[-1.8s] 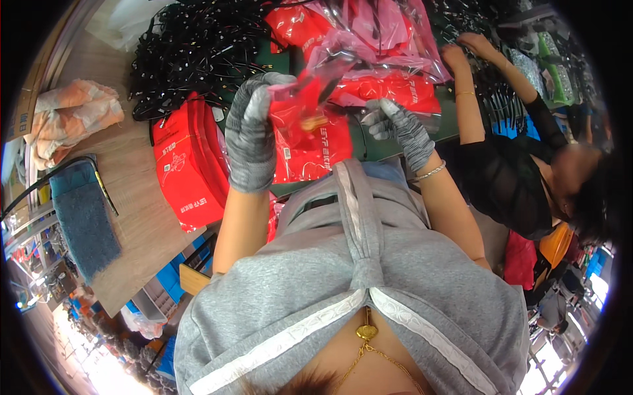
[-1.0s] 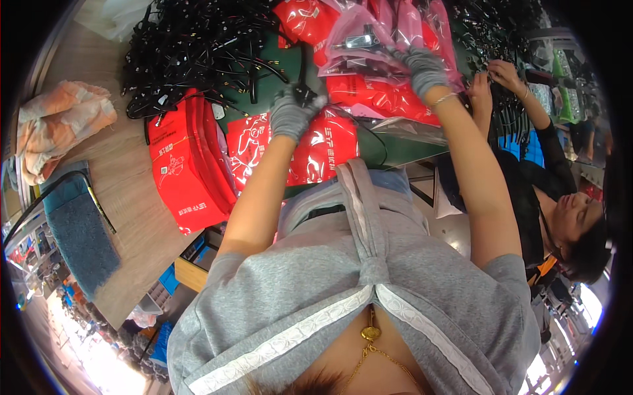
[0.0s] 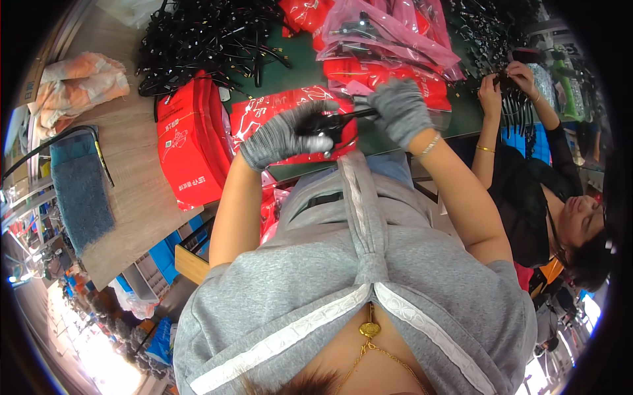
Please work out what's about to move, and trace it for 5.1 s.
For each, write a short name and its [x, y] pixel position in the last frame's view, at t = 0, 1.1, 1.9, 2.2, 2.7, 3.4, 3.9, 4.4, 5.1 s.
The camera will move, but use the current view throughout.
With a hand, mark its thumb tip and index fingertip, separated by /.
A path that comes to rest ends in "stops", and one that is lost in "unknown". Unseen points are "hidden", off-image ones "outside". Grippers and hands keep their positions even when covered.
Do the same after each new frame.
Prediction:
black brake lever with cable: [328, 124] [362, 131] [358, 128] [364, 137] [328, 123] hidden hidden hidden hidden
red printed plastic bag: [287, 118] [296, 123] [292, 126] [294, 128] [323, 128] [359, 15] [360, 16] [391, 32] [391, 32]
black brake lever with cable: hidden hidden hidden hidden hidden hidden hidden [176, 30] [381, 12]
left hand: [330, 140]/[335, 112] [338, 126]/[334, 120] [338, 114]/[346, 107] [354, 130]/[363, 118] [280, 108]/[295, 100] [265, 57]/[259, 57] [213, 45]/[197, 33] [184, 37]/[178, 37] [341, 101]/[335, 80]
right hand: [374, 117]/[375, 105] [388, 156]/[388, 146] [390, 155]/[390, 136] [384, 152]/[380, 135] [439, 84]/[422, 62] [405, 42]/[381, 21] [402, 58]/[393, 26] [425, 85]/[429, 62] [324, 59]/[314, 65]

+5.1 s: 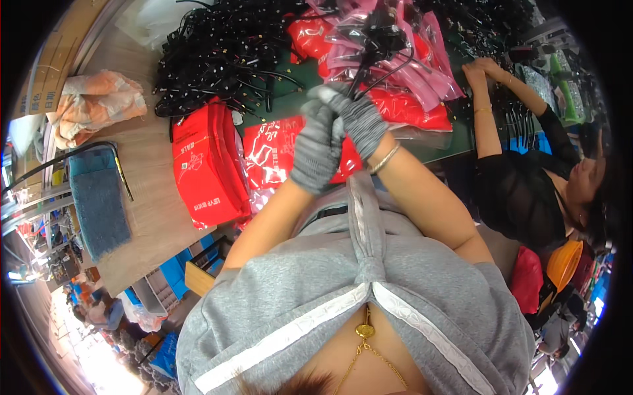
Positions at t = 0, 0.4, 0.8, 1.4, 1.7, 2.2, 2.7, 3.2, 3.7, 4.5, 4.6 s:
black brake lever with cable: [379, 41] [389, 137] [375, 161] [370, 152] [367, 145] [369, 149] [369, 156] [362, 136] [369, 137] hidden hidden
red printed plastic bag: [292, 153] [292, 153] [304, 147] [304, 149] [306, 154] [320, 150] [328, 150] [354, 134] [347, 128] [341, 62] [382, 42]
left hand: [345, 127]/[340, 107] [355, 163]/[345, 147] [352, 154]/[345, 144] [342, 152]/[339, 144] [337, 143]/[335, 134] [353, 143]/[360, 134] [359, 147]/[366, 141] [344, 118]/[349, 114] [346, 118]/[349, 111] [388, 139]/[393, 125] [333, 90]/[331, 73]
right hand: [329, 89]/[321, 94] [415, 156]/[416, 140] [408, 175]/[406, 166] [397, 173]/[396, 168] [396, 167]/[395, 162] [397, 169]/[397, 159] [378, 164]/[376, 152] [407, 135]/[399, 128] [387, 135]/[390, 127] [380, 87]/[371, 60] [395, 67]/[397, 33]

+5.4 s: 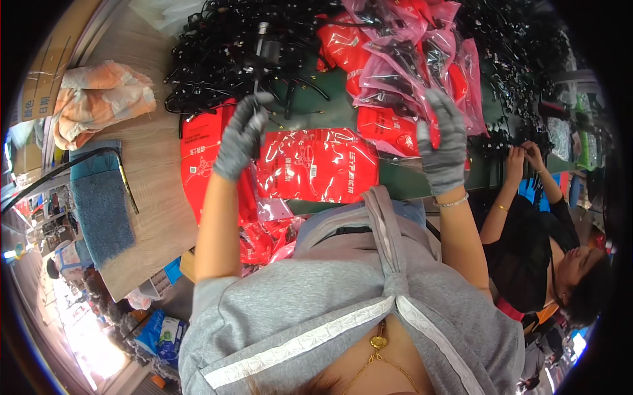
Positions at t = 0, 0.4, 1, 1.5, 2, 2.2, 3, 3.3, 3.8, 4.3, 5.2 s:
black brake lever with cable: [263, 54] [413, 112] [437, 122] [395, 194] [375, 186] [375, 185] hidden hidden hidden hidden hidden
red printed plastic bag: [316, 165] [316, 165] [316, 165] [318, 166] [316, 170] [318, 172] [387, 204] [395, 136] [407, 63] [441, 151] [441, 151]
black brake lever with cable: hidden hidden hidden hidden hidden hidden hidden hidden [260, 90] [384, 105] [398, 192]
red printed plastic bag: hidden hidden hidden hidden hidden hidden [291, 175] [291, 175] [291, 175] [291, 175] [315, 162]
left hand: [267, 116]/[270, 99] [348, 193]/[359, 178] [365, 179]/[364, 163] [363, 174]/[359, 166] [357, 179]/[355, 171] [360, 183]/[360, 174] [383, 198]/[392, 180] [388, 178]/[393, 166] [263, 92]/[271, 98] [333, 193]/[337, 181] [371, 180]/[362, 163]
right hand: [422, 124]/[432, 92] [387, 150]/[380, 84] [425, 159]/[426, 152] [407, 203]/[405, 195] [397, 191]/[382, 207] [393, 187]/[379, 200] [423, 167]/[395, 160] [426, 139]/[419, 112] [424, 106]/[425, 76] [455, 118]/[421, 44] [424, 205]/[426, 187]

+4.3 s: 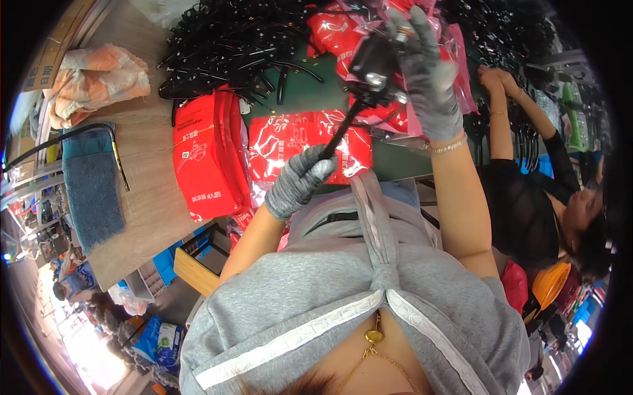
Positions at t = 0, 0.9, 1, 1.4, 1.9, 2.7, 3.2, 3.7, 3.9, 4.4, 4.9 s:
black brake lever with cable: [374, 69] [392, 169] [386, 166] [384, 162] [369, 160] [358, 163] hidden hidden hidden hidden hidden
red printed plastic bag: [309, 146] [305, 143] [303, 143] [302, 143] [303, 150] [332, 141] [408, 92] [398, 36] [365, 52] stops
left hand: [328, 163]/[332, 153] [364, 161]/[355, 146] [361, 156]/[353, 144] [343, 155]/[339, 150] [349, 155]/[349, 149] [285, 123]/[311, 113] [370, 120]/[376, 104] [272, 62]/[257, 73] [263, 74]/[266, 75] [279, 94]/[277, 93] [254, 63]/[241, 63]
right hand: [442, 70]/[404, 14] [420, 180]/[421, 163] [412, 183]/[413, 168] [397, 186]/[394, 190] [386, 185]/[387, 177] [431, 126]/[404, 125] [408, 91]/[406, 60] [404, 82]/[391, 52] [408, 94]/[402, 64] [378, 117]/[373, 94] [391, 127]/[386, 105]

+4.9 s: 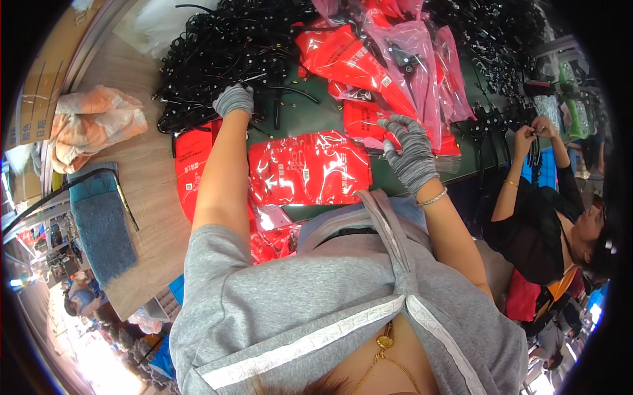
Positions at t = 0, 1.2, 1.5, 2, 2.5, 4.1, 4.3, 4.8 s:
black brake lever with cable: [237, 79] [270, 81] [351, 97] [410, 166] [378, 176] hidden hidden hidden
red printed plastic bag: [310, 168] [310, 168] [310, 168] [310, 168] [305, 173] [360, 117] [389, 33] [391, 47]
left hand: [250, 87]/[237, 87] [330, 130]/[330, 112] [379, 162]/[373, 136] [357, 169]/[349, 160] [344, 167]/[347, 165] [380, 172]/[380, 148] [282, 99]/[276, 95] [279, 103]/[284, 104]
right hand: [388, 145]/[382, 123] [329, 173]/[323, 134] [385, 166]/[380, 154] [442, 204]/[446, 191] [420, 202]/[423, 187] [393, 129]/[381, 85] [403, 82]/[398, 52] [393, 93]/[398, 54]

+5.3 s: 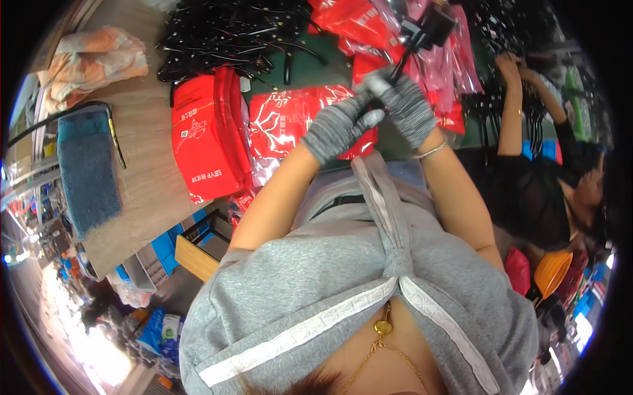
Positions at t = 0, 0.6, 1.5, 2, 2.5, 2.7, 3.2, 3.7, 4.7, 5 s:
black brake lever with cable: [431, 28] [408, 126] [381, 142] [376, 141] [387, 137] [380, 135] [376, 140] [377, 134] hidden hidden
red printed plastic bag: [302, 123] [311, 124] [308, 131] [312, 130] [310, 128] [309, 128] [309, 131] [313, 129] [358, 71] outside
left hand: [375, 114]/[371, 99] [357, 131]/[353, 124] [355, 135]/[351, 129] [349, 119]/[346, 111] [352, 126]/[351, 114] [354, 130]/[358, 119] [352, 119]/[356, 110] [369, 129]/[373, 118] [419, 115]/[420, 104] [292, 40]/[300, 41]
right hand: [380, 84]/[375, 79] [432, 164]/[433, 148] [417, 173]/[414, 154] [414, 169]/[406, 148] [424, 174]/[423, 152] [415, 175]/[413, 154] [409, 172]/[405, 150] [399, 156]/[391, 137] [376, 89]/[357, 71] [422, 27]/outside

